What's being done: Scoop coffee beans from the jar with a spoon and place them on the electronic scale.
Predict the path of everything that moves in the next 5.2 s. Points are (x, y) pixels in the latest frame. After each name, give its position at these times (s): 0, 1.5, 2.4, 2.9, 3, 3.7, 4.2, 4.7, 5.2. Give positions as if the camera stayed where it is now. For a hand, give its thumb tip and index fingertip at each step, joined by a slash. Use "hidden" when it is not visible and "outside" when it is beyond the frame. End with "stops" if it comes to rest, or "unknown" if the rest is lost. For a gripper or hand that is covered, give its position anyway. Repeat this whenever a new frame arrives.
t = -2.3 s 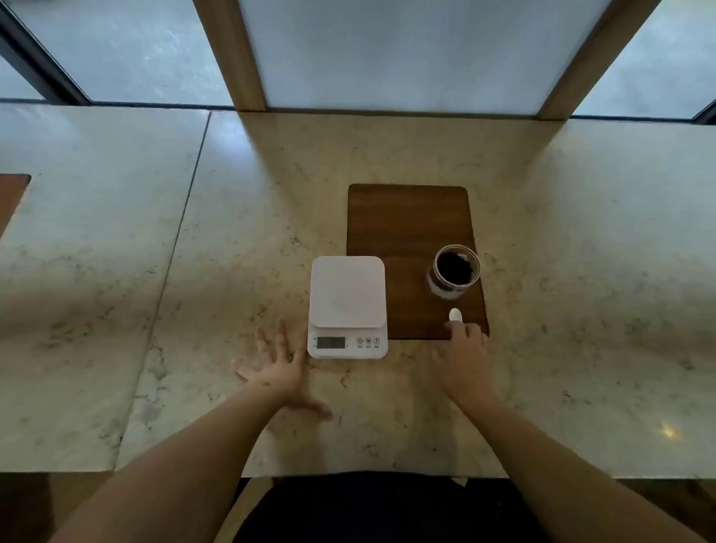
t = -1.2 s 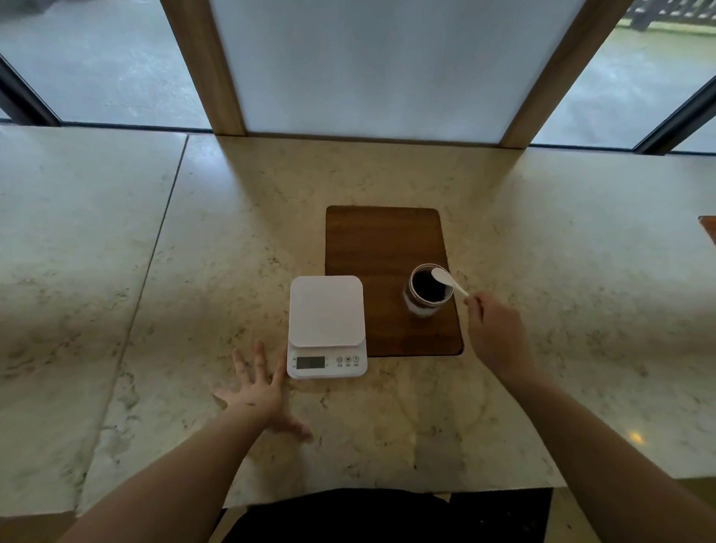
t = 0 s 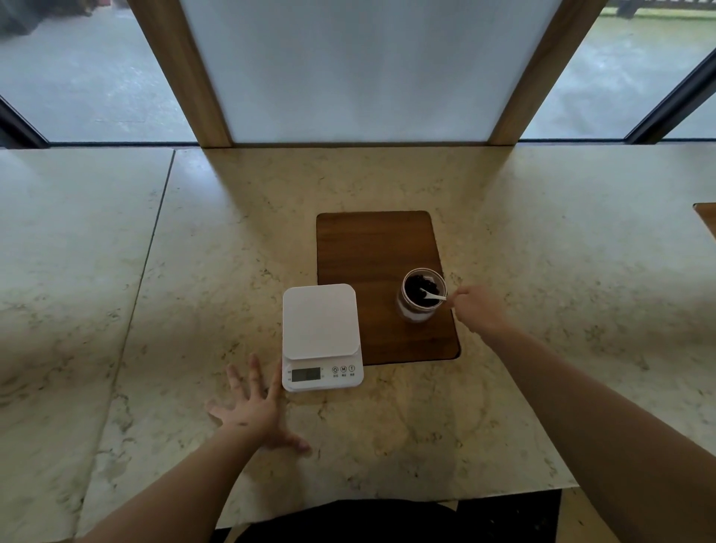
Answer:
white plastic spoon: (434, 297) (432, 301) (433, 297) (429, 286) (423, 282) (357, 301) (340, 316) stops
spoonful of coffee beans: hidden hidden (420, 285) (416, 276) (409, 271) (343, 293) (326, 310) (325, 314) (321, 319)
right hand: (454, 298)/(449, 311) (445, 308)/(437, 319) (452, 310)/(441, 318) (449, 300)/(439, 308) (444, 295)/(433, 303) (379, 309)/(369, 319) (362, 323)/(352, 334) (362, 321)/(356, 333) (364, 328)/(368, 337)

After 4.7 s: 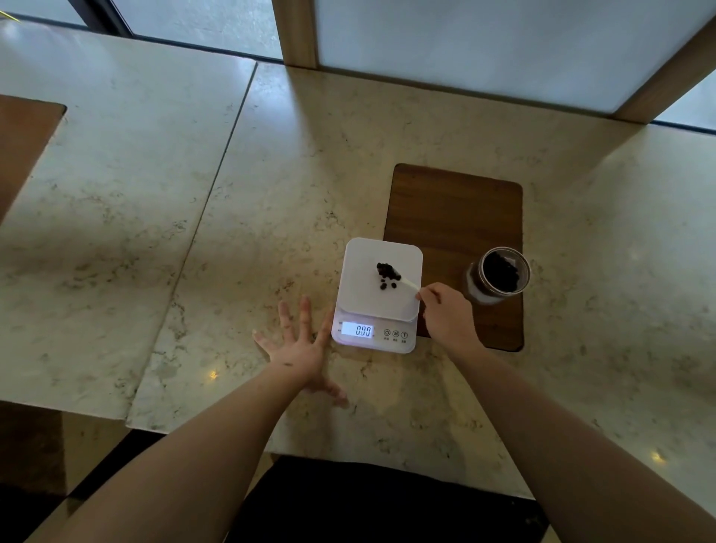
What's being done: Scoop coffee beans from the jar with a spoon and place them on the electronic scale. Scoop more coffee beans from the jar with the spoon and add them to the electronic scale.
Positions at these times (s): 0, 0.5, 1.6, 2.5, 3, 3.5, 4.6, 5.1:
white plastic spoon: (403, 281) (406, 280) (437, 349) (538, 279) (523, 277) (517, 285) (512, 287) (516, 280)
right hand: (427, 290)/(417, 301) (428, 297)/(430, 308) (447, 380)/(440, 392) (568, 296)/(561, 309) (550, 297)/(547, 303) (531, 297)/(537, 310) (527, 295)/(512, 304) (532, 289)/(533, 310)

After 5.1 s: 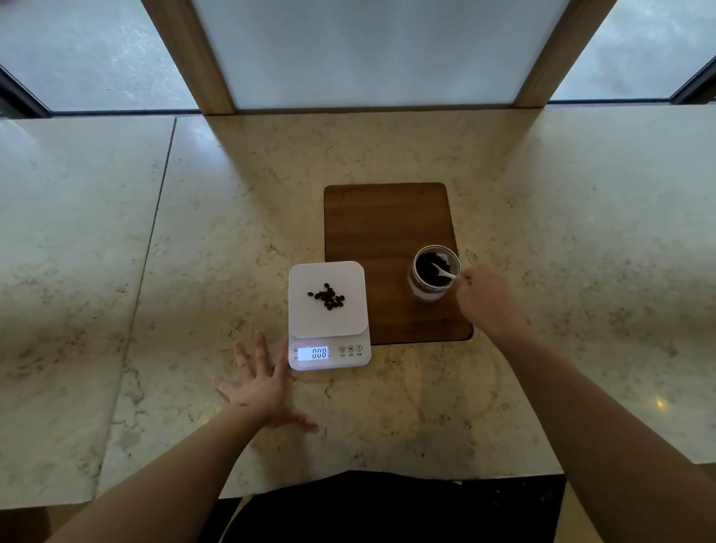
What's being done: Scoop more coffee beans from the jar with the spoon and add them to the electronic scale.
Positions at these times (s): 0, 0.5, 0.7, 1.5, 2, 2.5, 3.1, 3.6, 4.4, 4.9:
white plastic spoon: (445, 273) (442, 280) (442, 280) (439, 278) (440, 279) (440, 278) (441, 279) (445, 281) (442, 277) (428, 270)
spoonful of coffee beans: hidden hidden hidden hidden (427, 266) (427, 265) (429, 265) (433, 266) (429, 262) (414, 258)
right hand: (462, 279)/(465, 298) (455, 287)/(443, 297) (458, 289)/(444, 297) (456, 287)/(445, 297) (458, 291)/(446, 300) (458, 293)/(446, 301) (460, 295)/(447, 302) (464, 296)/(451, 304) (462, 292)/(448, 299) (451, 286)/(437, 292)

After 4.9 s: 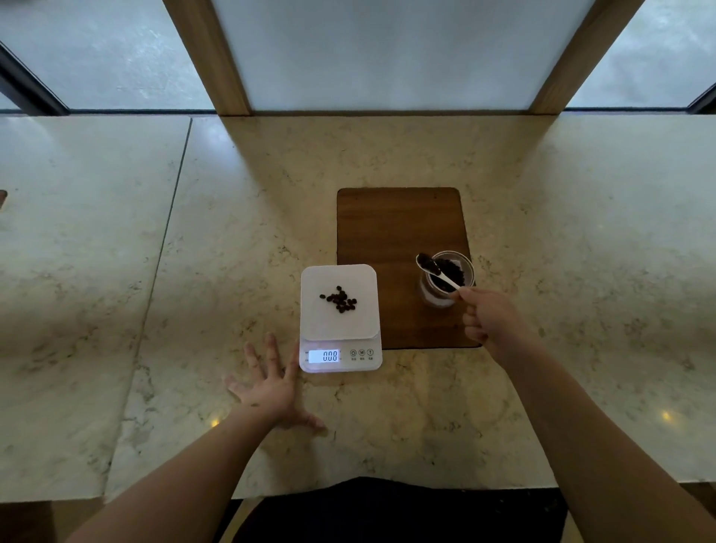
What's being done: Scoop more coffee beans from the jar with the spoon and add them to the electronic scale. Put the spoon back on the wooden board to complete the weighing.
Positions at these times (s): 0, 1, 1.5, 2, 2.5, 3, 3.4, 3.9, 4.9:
white plastic spoon: (442, 277) (384, 298) (372, 297) (369, 297) (371, 296) (371, 292) (401, 331) (425, 356) (449, 344)
spoonful of coffee beans: (428, 264) (370, 289) (357, 288) (355, 289) (352, 289) stops
right hand: (464, 292)/(451, 299) (409, 308)/(397, 318) (394, 305)/(382, 318) (391, 303)/(379, 317) (391, 304)/(382, 316) (390, 304)/(387, 317) (418, 357)/(408, 371) (429, 385)/(417, 396) (446, 376)/(449, 382)

